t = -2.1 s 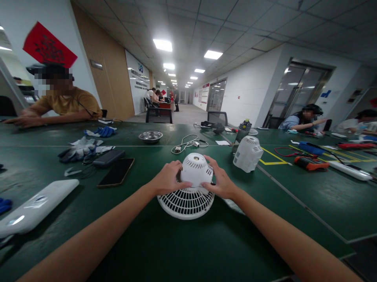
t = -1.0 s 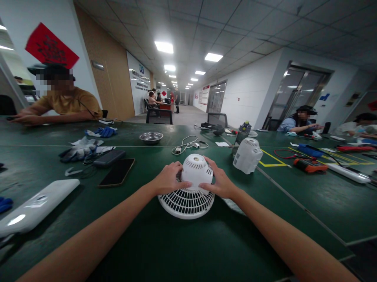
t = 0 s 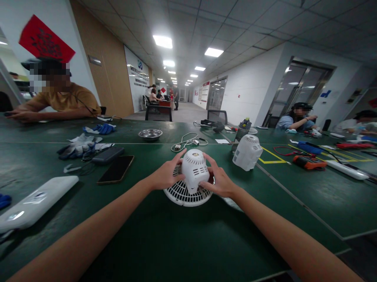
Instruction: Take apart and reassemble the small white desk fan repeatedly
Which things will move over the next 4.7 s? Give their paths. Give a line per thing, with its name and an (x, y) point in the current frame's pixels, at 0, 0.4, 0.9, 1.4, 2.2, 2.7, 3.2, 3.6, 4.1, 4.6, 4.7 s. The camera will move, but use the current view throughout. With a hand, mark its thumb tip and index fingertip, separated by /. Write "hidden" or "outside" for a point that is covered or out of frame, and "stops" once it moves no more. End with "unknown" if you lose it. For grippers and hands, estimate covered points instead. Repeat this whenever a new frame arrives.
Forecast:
left hand: (187, 178)/(188, 150) (194, 188)/(189, 149) (193, 188)/(190, 152) (190, 193)/(189, 153) (174, 163)/(176, 156) (174, 164)/(177, 160) stops
right hand: (200, 184)/(203, 154) (205, 186)/(201, 155) (204, 187)/(200, 157) (204, 189)/(199, 158) (214, 174)/(207, 154) (218, 171)/(215, 169) (219, 169)/(224, 172) (214, 164)/(224, 173) (222, 170)/(219, 173) (224, 172)/(217, 169) (224, 172)/(217, 169)

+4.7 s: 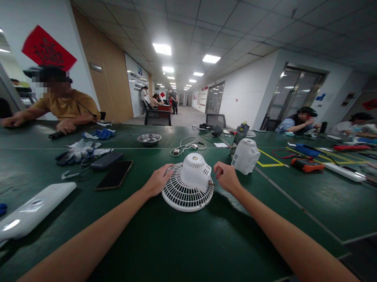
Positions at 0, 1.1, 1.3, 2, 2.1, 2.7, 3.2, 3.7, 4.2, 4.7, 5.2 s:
white fan grille with motor: (187, 190) (187, 190) (187, 190) (190, 172) (188, 174) (191, 178) (185, 175) stops
white vented motor cover: (196, 171) (196, 171) (195, 171) (203, 158) (208, 158) (221, 159) (224, 166) (224, 166) (224, 166) (231, 166) hidden
stack of white motor covers: (246, 157) (246, 157) (246, 157) (246, 157) (246, 157) (246, 157) (247, 155) (245, 155) (236, 149) (239, 151) (244, 153)
left hand: (173, 169)/(175, 164) (173, 169)/(175, 164) (173, 169)/(175, 164) (169, 160)/(171, 158) (175, 167)/(175, 165) (178, 170)/(177, 171) (173, 170)/(172, 170) stops
right hand: (222, 176)/(215, 173) (213, 169)/(216, 172) (208, 174)/(209, 163) (208, 169)/(209, 160) (207, 169)/(200, 170) (219, 166)/(225, 153) (233, 159)/(239, 149) (240, 163)/(253, 158) (229, 156)/(243, 151) (233, 158)/(246, 154) (243, 155)/(258, 150)

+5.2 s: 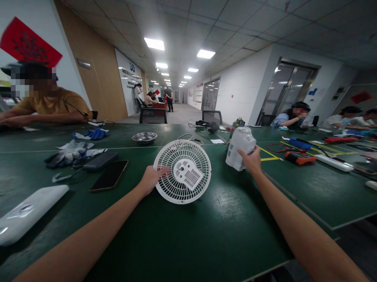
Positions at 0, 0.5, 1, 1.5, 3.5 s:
white fan grille with motor: (182, 172) (183, 172) (183, 172) (183, 172) (194, 167)
white vented motor cover: hidden (245, 139) (224, 141) (207, 160) hidden
left hand: (170, 167)/(170, 168) (169, 167)/(170, 168) (170, 167)/(170, 168) (170, 167)/(170, 168) (157, 158)/(170, 168)
right hand: (239, 150)/(254, 145) (243, 148)/(255, 141) (226, 153)/(236, 144) (209, 169)/(216, 161) (205, 164)/(211, 156)

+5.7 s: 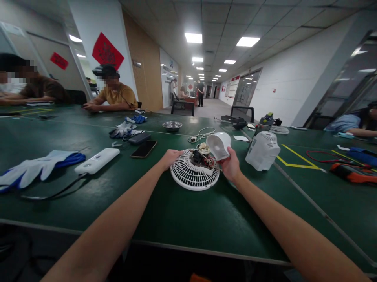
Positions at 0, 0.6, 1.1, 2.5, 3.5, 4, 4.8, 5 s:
white fan grille with motor: (195, 169) (193, 171) (192, 177) (197, 175) (197, 174) (198, 170) stops
white vented motor cover: hidden (202, 151) (202, 156) (202, 157) (202, 159) (202, 154) (208, 154) (208, 154)
left hand: (184, 151)/(183, 156) (187, 150)/(194, 152) (194, 164)/(195, 156) (199, 172)/(198, 140) (197, 178)/(201, 142) (198, 167)/(196, 139) (187, 151)/(186, 151) (187, 151)/(186, 155)

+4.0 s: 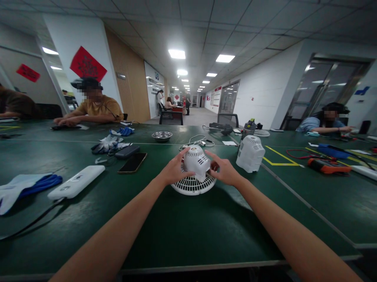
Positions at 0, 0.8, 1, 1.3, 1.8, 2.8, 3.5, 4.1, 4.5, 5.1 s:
white fan grille with motor: (193, 179) (194, 178) (194, 178) (194, 179) (194, 178) (193, 169) (195, 166) (188, 164) stops
stack of white motor covers: (250, 154) (250, 154) (250, 154) (250, 154) (250, 154) (250, 154) (250, 154) (254, 152) (251, 152) (248, 137)
white vented motor cover: (196, 162) (202, 161) (202, 162) (202, 161) (201, 161) (206, 153) (220, 157) (230, 160) stops
left hand: (193, 176)/(189, 148) (180, 161)/(179, 160) (180, 160)/(180, 165) (180, 160)/(179, 165) (180, 160)/(180, 164) (167, 149)/(175, 157) (184, 158)/(181, 160) (179, 160)/(177, 162) stops
right hand: (211, 171)/(206, 151) (218, 165)/(212, 153) (212, 167)/(211, 152) (207, 176)/(210, 151) (207, 177)/(210, 151) (209, 168)/(212, 152) (215, 158)/(215, 154) (236, 154)/(241, 145) (244, 157)/(260, 152) (242, 146)/(259, 141)

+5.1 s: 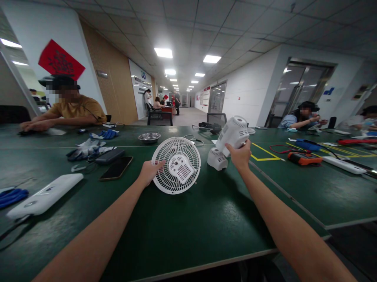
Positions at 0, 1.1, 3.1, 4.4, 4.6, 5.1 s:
white fan grille with motor: (176, 165) (176, 166) (176, 164) (173, 164) (176, 159) (172, 182)
stack of white motor covers: (233, 136) (241, 143) (242, 151) stops
white vented motor cover: hidden hidden (225, 140) (195, 155) stops
left hand: (166, 161)/(164, 163) (166, 161)/(164, 163) (165, 161)/(164, 163) (160, 155)/(161, 160) (147, 151)/(159, 160) (161, 162)/(164, 167)
right hand: (227, 144)/(242, 138) (236, 146)/(253, 140) (225, 152)/(237, 142) (188, 162)/(181, 165) (193, 158)/(193, 157) (185, 181)/(188, 168)

